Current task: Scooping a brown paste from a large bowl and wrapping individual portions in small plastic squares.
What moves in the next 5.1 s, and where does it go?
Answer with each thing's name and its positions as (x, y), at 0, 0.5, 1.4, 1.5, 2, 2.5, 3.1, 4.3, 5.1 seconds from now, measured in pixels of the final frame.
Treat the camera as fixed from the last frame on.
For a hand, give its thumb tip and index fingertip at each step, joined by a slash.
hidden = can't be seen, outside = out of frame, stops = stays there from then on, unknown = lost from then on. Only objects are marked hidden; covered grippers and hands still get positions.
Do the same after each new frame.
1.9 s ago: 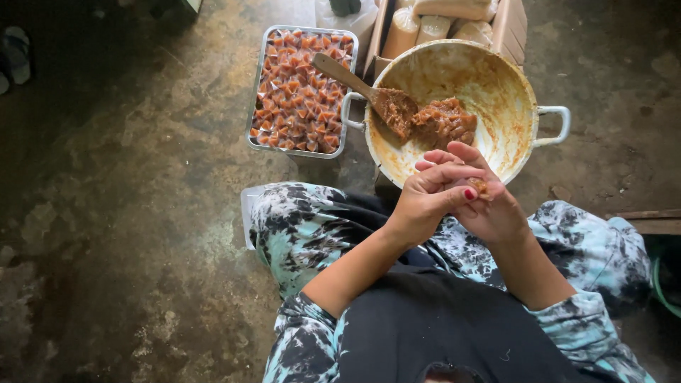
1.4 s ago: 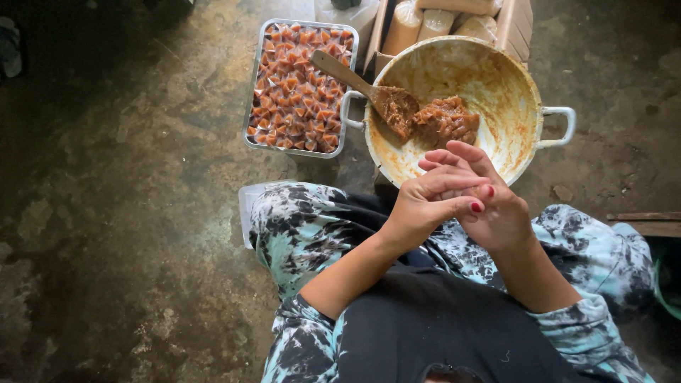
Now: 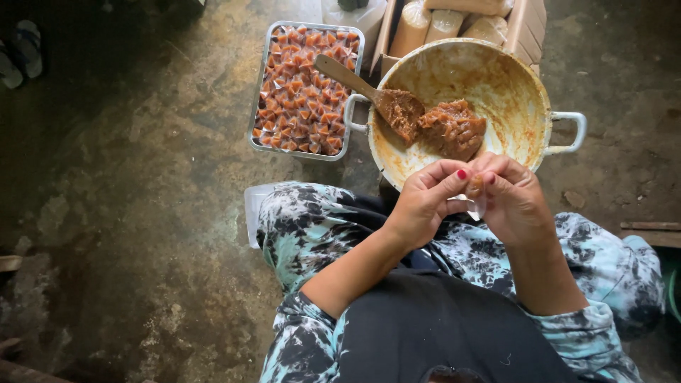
plastic-wrapped paste portion: (475, 185) (473, 187) (470, 167) (471, 168) (465, 161) (467, 162) (463, 162) (471, 163) (469, 168)
left hand: (465, 172)/(472, 172) (468, 173)/(472, 175) (459, 162)/(464, 151) (458, 161)/(463, 150) (454, 163)/(455, 148) (456, 169)/(457, 155) (442, 163)/(451, 152) (456, 171)/(460, 158) (466, 183)/(462, 169)
right hand: (486, 175)/(484, 182) (480, 176)/(483, 185) (477, 175)/(476, 159) (477, 176)/(479, 157) (473, 168)/(474, 156) (475, 168)/(474, 159) (482, 162)/(479, 157) (495, 168)/(483, 156) (477, 178)/(478, 175)

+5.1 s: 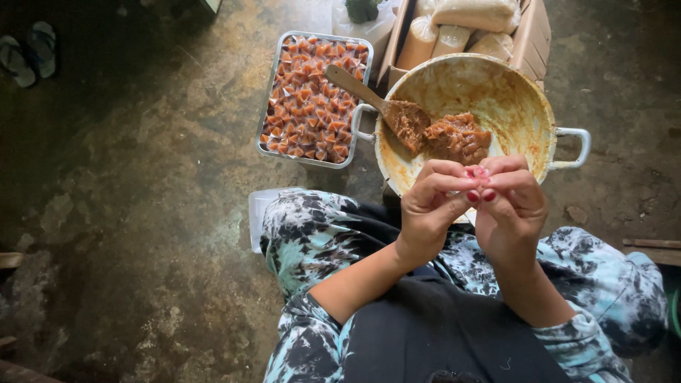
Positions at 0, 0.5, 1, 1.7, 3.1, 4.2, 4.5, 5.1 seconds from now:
plastic-wrapped paste portion: (478, 180) (468, 165) (464, 171) (469, 175) (500, 192) (490, 184) (461, 172) (306, 101)
left hand: (474, 195)/(471, 181) (454, 169)/(460, 157) (456, 175)/(455, 154) (453, 178)/(457, 158) (495, 206)/(497, 190) (485, 196)/(482, 188) (453, 185)/(456, 175) (305, 97)/(301, 88)
right hand: (485, 190)/(486, 187) (469, 175)/(470, 158) (479, 168)/(473, 170) (495, 162)/(479, 170) (504, 200)/(506, 195) (499, 193)/(503, 190) (467, 177)/(471, 175) (466, 185)/(463, 176)

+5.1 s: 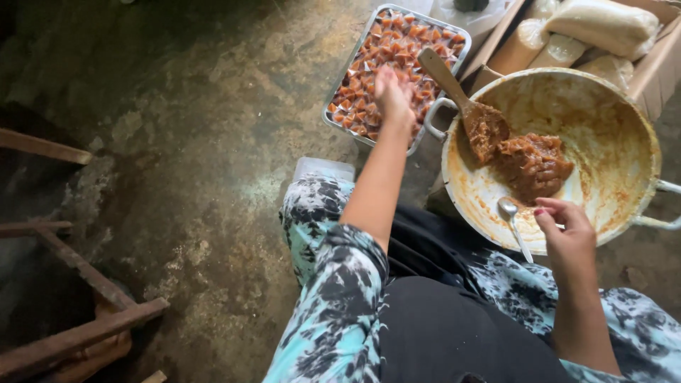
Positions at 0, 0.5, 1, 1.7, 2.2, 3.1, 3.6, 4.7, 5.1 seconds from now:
small metal spoon: (514, 226) (523, 202) (519, 166) (522, 169) (519, 167) (515, 185) (525, 183) (520, 182) (531, 175)
left hand: (391, 75)/(389, 65) (452, 204)/(450, 196) (466, 218)/(464, 223) (467, 219)/(462, 223) (468, 218)/(464, 223) (467, 221)/(461, 230) stops
right hand: (538, 212)/(537, 202) (509, 223)/(522, 224) (520, 195)/(520, 177) (521, 201)/(525, 185) (519, 198)/(522, 180) (520, 207)/(517, 194) (528, 208)/(527, 191) (529, 206)/(520, 192) (530, 197)/(528, 190)

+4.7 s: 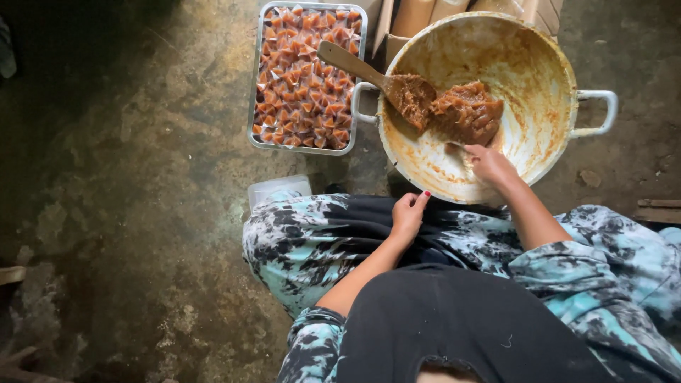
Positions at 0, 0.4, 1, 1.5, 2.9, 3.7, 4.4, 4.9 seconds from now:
small metal spoon: (456, 147) (463, 139) (452, 157) (451, 163) (462, 131) (486, 130) (482, 148) (528, 155)
left hand: (427, 193)/(425, 204) (427, 193)/(425, 202) (427, 192)/(425, 200) (428, 192)/(425, 199) (447, 274)/(441, 265) (437, 263)/(443, 255) (414, 263)/(433, 249) (449, 154)/(460, 135)
right hand: (476, 159)/(463, 147) (474, 150)/(470, 143) (472, 166)/(461, 164) (470, 171)/(460, 167) (483, 149)/(470, 134) (502, 148)/(493, 132) (502, 173)/(491, 152) (534, 195)/(537, 161)

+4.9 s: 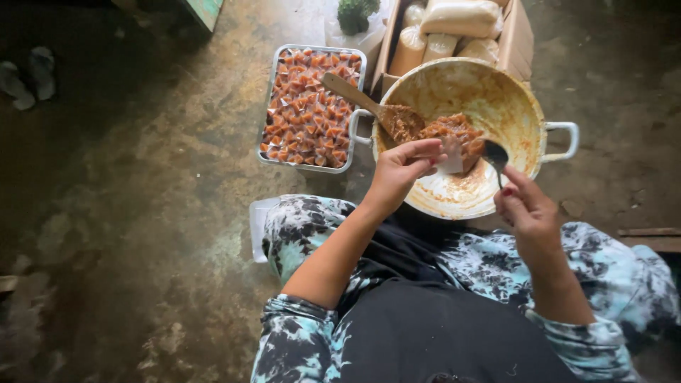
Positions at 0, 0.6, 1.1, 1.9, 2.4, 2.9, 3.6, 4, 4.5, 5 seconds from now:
small metal spoon: (497, 163) (476, 160) (466, 168) (465, 160) (451, 176) (447, 194) stops
clear plastic square with paste: (451, 155) (454, 138) (441, 155) (439, 153) (421, 145) (410, 142) (406, 146) (406, 146) (410, 147) (423, 153)
left hand: (431, 161)/(440, 145) (450, 162)/(446, 132) (445, 169)/(439, 146) (433, 171)/(427, 151) (415, 162)/(406, 139) (404, 155)/(392, 139) (402, 164)/(388, 141) (402, 164)/(388, 141) (402, 161)/(391, 140) (407, 153)/(410, 149)
right hand: (505, 197)/(505, 169) (485, 186)/(488, 165) (473, 192)/(474, 172) (478, 186)/(478, 165) (468, 191)/(462, 188) (598, 246)/(507, 298) (418, 246)/(383, 257) (402, 230)/(386, 233) (469, 141)/(472, 140) (441, 162)/(436, 150)

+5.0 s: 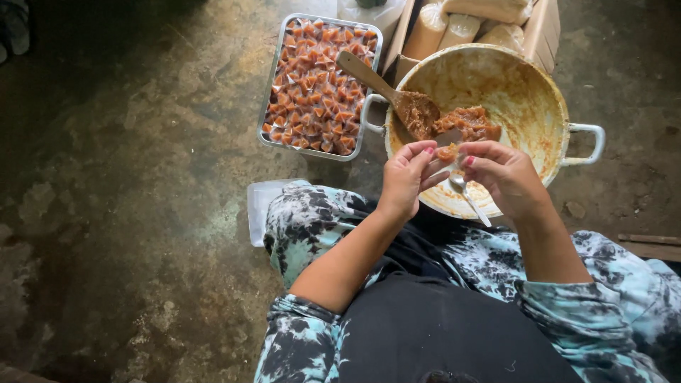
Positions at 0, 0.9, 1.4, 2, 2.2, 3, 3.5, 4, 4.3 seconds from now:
clear plastic square with paste: (448, 150) (467, 164) (463, 157) (466, 160) (463, 159) (454, 167) (458, 166) (451, 154) (452, 150)
left hand: (430, 149)/(433, 144) (469, 178)/(472, 150) (459, 163)/(459, 147) (452, 163)/(456, 148) (451, 162)/(456, 147) (448, 156)/(455, 138) (451, 157)/(453, 155) (444, 144)/(447, 138) (444, 146)/(446, 138)
right hand: (468, 162)/(463, 148) (488, 171)/(487, 148) (470, 167)/(479, 164) (465, 162)/(451, 131) (472, 155)/(439, 130) (467, 157)/(466, 163) (473, 151)/(467, 161) (460, 163)/(462, 142) (461, 159)/(463, 142)

